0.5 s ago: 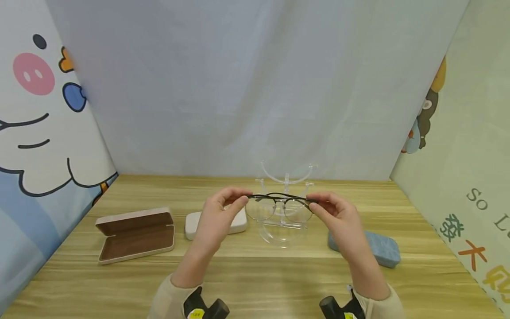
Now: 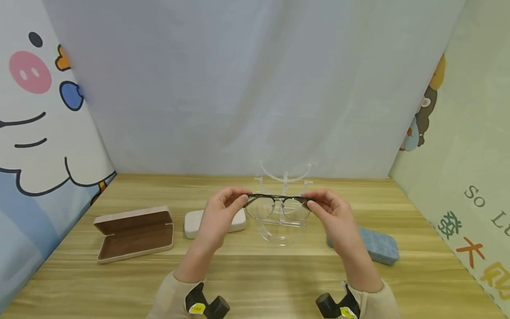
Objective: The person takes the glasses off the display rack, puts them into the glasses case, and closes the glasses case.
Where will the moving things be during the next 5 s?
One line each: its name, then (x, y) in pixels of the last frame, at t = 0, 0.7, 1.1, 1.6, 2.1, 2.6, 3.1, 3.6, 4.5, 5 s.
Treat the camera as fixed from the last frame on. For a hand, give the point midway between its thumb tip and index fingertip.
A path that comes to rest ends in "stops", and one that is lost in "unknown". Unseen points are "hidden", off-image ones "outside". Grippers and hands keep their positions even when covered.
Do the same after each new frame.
black-framed glasses: (277, 205) (242, 212) (212, 217) (189, 228) (162, 236) (145, 238) (138, 239) stops
left hand: (247, 193) (215, 202) (186, 210) (161, 220) (136, 229) (120, 230) (108, 233) (110, 235) (107, 215) (105, 220)
right hand: (300, 197) (267, 204) (241, 210) (219, 219) (196, 228) (181, 228) (173, 228) (170, 229) (173, 218) (168, 216)

